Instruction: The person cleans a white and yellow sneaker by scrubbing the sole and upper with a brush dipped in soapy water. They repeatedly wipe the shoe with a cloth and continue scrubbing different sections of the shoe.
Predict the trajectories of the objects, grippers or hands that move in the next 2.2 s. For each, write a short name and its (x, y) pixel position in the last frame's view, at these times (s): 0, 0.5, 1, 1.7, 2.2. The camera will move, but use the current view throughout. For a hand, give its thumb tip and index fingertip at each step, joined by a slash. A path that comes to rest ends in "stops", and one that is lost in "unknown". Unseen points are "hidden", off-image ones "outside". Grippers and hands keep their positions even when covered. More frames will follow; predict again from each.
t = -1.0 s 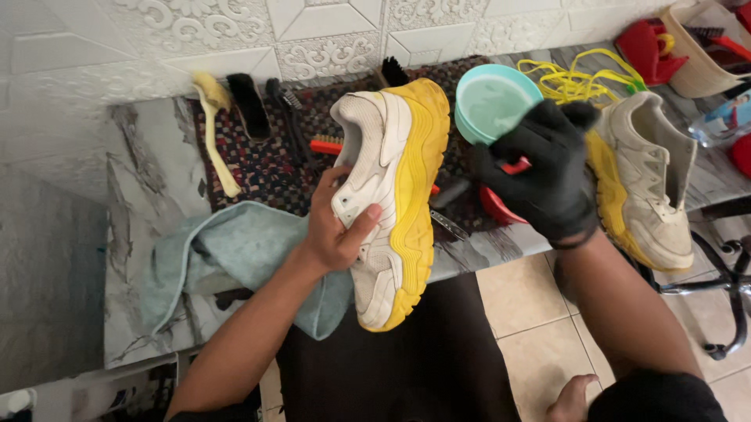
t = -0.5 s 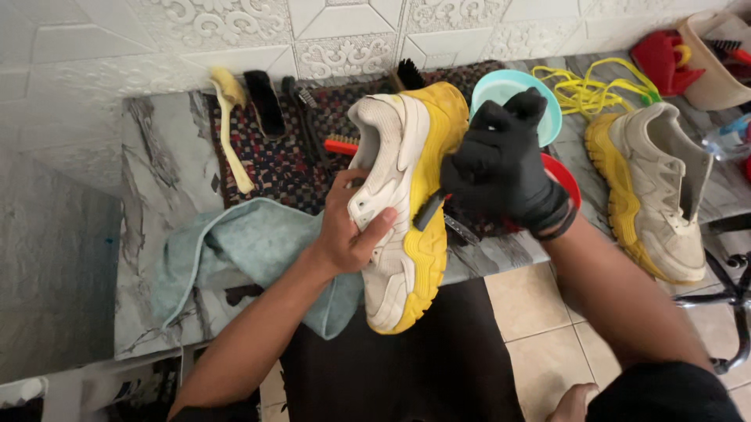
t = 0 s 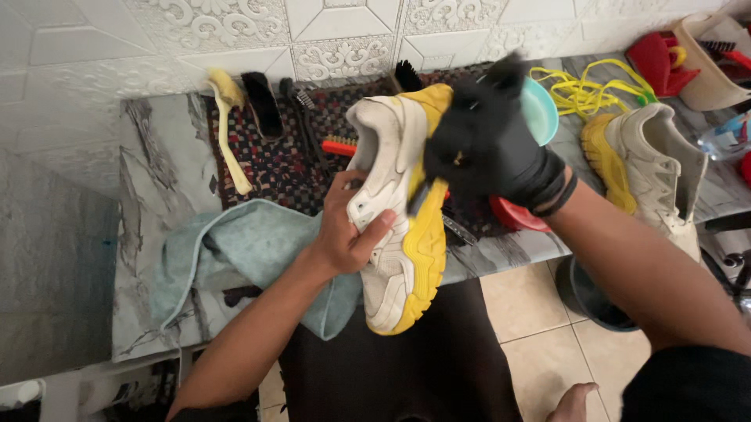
small black scrubbing brush: (425, 190) (430, 197) (448, 178) (444, 203) (441, 215)
left hand: (390, 220)/(390, 223) (392, 221)/(385, 222) (393, 219)/(381, 204) (393, 218)/(381, 215) (386, 214)/(379, 208)
right hand: (443, 144)/(441, 151) (446, 160)/(459, 168) (479, 152)/(494, 176) (466, 177)/(485, 192) (459, 178)/(470, 198)

